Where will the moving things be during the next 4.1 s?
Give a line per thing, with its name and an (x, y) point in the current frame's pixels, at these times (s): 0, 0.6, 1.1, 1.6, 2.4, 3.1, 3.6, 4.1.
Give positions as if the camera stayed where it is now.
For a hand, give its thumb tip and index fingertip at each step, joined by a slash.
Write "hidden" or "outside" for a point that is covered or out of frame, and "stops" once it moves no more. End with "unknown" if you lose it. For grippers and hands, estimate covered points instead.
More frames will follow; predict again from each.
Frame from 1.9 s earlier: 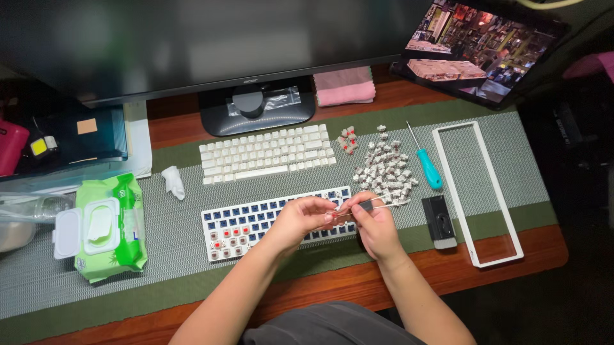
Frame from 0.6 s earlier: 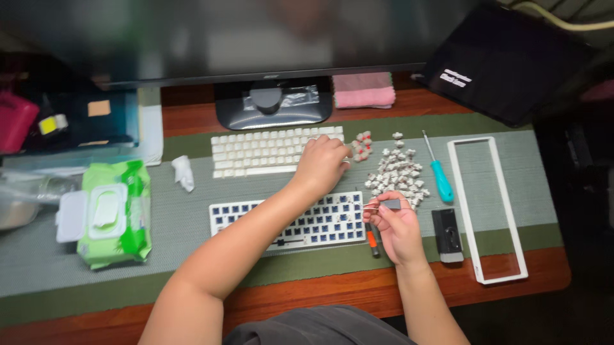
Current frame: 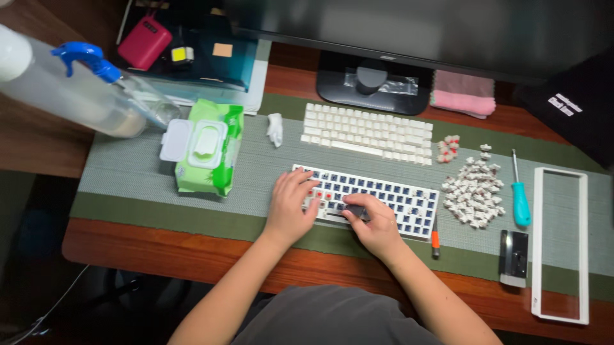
switch puller with gray grip and wire loops: (355, 211) (344, 204) (337, 201) (340, 197) (346, 193) (348, 198) (346, 202) (341, 200)
right hand: (346, 213)/(349, 200) (332, 202)/(333, 191) (328, 199)/(330, 192) (330, 197)/(334, 192) (335, 195)/(341, 191) (335, 196)/(342, 194) (331, 200)/(334, 193) (329, 197)/(334, 194)

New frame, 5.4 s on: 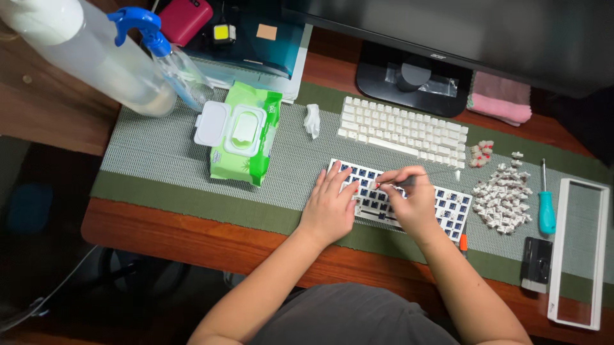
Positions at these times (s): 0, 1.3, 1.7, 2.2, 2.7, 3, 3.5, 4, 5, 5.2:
switch puller with gray grip and wire loops: (406, 181) (496, 237) (494, 252) (480, 242) (476, 234) (477, 229) (489, 230) (506, 228) (439, 213) (393, 207)
red-stem keyboard switch: (378, 185) (451, 221) (448, 227) (448, 218) (446, 218) (448, 219) hidden hidden hidden hidden
left hand: (353, 202)/(356, 185) (438, 233)/(440, 213) (432, 224)/(436, 211) (442, 215)/(445, 202) (444, 214)/(445, 204) (439, 214)/(444, 203) (423, 217)/(437, 200) (476, 144)/(479, 142) (360, 178)/(369, 176) (343, 198)/(344, 177)
right hand: (385, 186)/(400, 178) (458, 230)/(491, 228) (456, 240)/(486, 244) (452, 232)/(472, 243) (458, 232)/(479, 245) (460, 232)/(480, 236) (468, 227)/(489, 239) (482, 222)/(504, 231) (428, 215)/(438, 208) (382, 210)/(390, 202)

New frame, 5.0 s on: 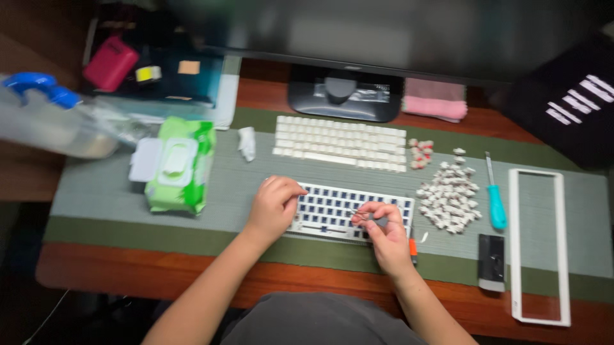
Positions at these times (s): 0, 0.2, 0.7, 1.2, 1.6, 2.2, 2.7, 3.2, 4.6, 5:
switch puller with gray grip and wire loops: (378, 220) (335, 219) (319, 216) (312, 214) (308, 212) (307, 213) (317, 208) (347, 199) (437, 216) (446, 221)
red-stem keyboard switch: (292, 207) (292, 207) (292, 207) (292, 207) (292, 207) (292, 207) (296, 203) (316, 210) (404, 213) (406, 210)
left hand: (294, 195)/(302, 193) (283, 216)/(280, 196) (294, 224)/(279, 191) (294, 224)/(279, 192) (294, 224)/(280, 192) (292, 224)/(279, 193) (291, 223)/(278, 192) (297, 225)/(290, 202) (403, 222)/(403, 211) (402, 219)/(403, 209)
right hand: (368, 223)/(375, 216) (327, 223)/(331, 215) (308, 216)/(312, 208) (302, 215)/(305, 206) (300, 216)/(303, 207) (299, 210)/(301, 206) (303, 204)/(309, 202) (327, 209)/(343, 194) (437, 216)/(430, 214) (437, 223)/(432, 218)

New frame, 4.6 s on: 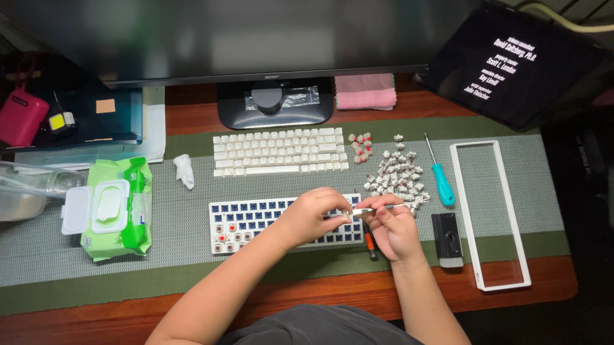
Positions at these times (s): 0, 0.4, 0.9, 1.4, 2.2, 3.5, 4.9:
switch puller with gray grip and wire loops: (382, 208) (389, 212) (375, 210) (392, 200) (402, 192) (276, 240) (288, 227)
red-stem keyboard switch: (348, 213) (350, 210) (343, 202) (330, 176) (363, 146) hidden hidden
brown-stem white keyboard switch: (248, 236) (248, 236) (248, 236) (248, 236) (248, 236) (248, 236) (265, 234)
left hand: (348, 222)/(346, 211) (349, 219)/(348, 208) (347, 209)/(343, 199) (334, 181)/(337, 169) (361, 151)/(367, 143) (265, 246)/(227, 204) (262, 247)/(235, 210)
right hand: (382, 207)/(375, 207) (381, 215)/(377, 211) (378, 214)/(372, 210) (391, 202)/(383, 198) (400, 189)/(395, 188) (267, 242)/(267, 232) (276, 234)/(283, 225)

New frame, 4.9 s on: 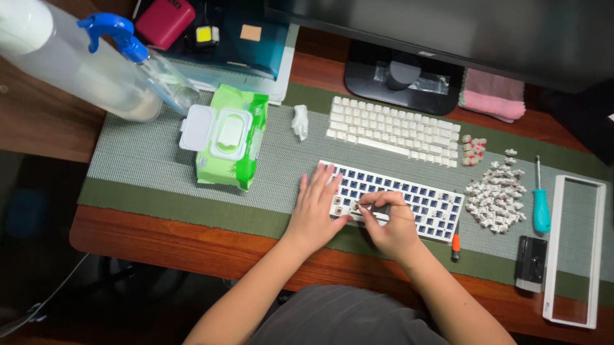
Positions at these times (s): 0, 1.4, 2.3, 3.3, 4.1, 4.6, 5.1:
switch puller with gray grip and wire loops: (381, 207) (511, 253) (538, 250) (365, 214) (349, 208) (350, 204) (385, 202)
brown-stem white keyboard switch: (357, 207) (471, 230) hidden hidden hidden hidden hidden
brown-stem white keyboard switch: (346, 201) (346, 201) (346, 201) (346, 201) (346, 201) (349, 208) (351, 214)
left hand: (347, 218)/(338, 176) (452, 234)/(463, 224) (472, 209)/(485, 193) (340, 219)/(320, 177) (337, 218)/(317, 177) (339, 219)/(318, 178) (347, 221)/(349, 206)
right hand: (364, 210)/(379, 204) (489, 253)/(486, 243) (524, 244)/(521, 238) (350, 216)/(353, 205) (339, 209)/(342, 200) (340, 205)/(342, 202) (369, 209)/(377, 200)

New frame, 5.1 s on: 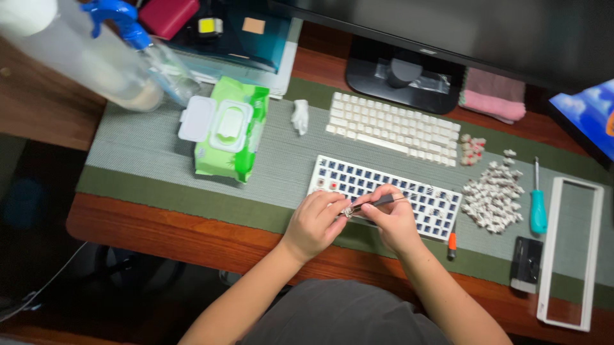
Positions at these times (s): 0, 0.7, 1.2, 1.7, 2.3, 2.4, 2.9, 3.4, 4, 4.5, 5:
switch puller with gray grip and wire loops: (382, 200) (449, 235) (478, 250) (532, 262) (475, 236) (446, 232) (357, 222) (345, 215) (336, 210) (355, 197) (390, 206)
brown-stem white keyboard switch: (347, 211) (413, 230) (423, 212) hidden hidden hidden hidden hidden hidden hidden hidden
brown-stem white keyboard switch: (326, 205) (326, 205) (326, 205) (326, 205) (326, 205) (326, 205) (326, 205) (326, 205) (326, 203) (326, 201) (352, 212)
left hand: (342, 218)/(345, 203) (410, 239)/(414, 230) (424, 218)/(428, 210) (475, 217)/(484, 209) (415, 194)/(422, 189) (383, 188)/(388, 184) (302, 192)/(308, 162) (303, 191)/(308, 161) (316, 198)/(305, 158) (313, 196)/(308, 161) (359, 214)/(363, 203)
right hand: (365, 206)/(374, 198) (438, 238)/(434, 232) (463, 255)/(459, 247) (525, 259)/(522, 252) (461, 233)/(462, 229) (431, 230)/(433, 227) (345, 224)/(346, 217) (332, 213)/(337, 207) (327, 206)/(332, 199) (337, 204)/(349, 194) (382, 209)/(386, 201)

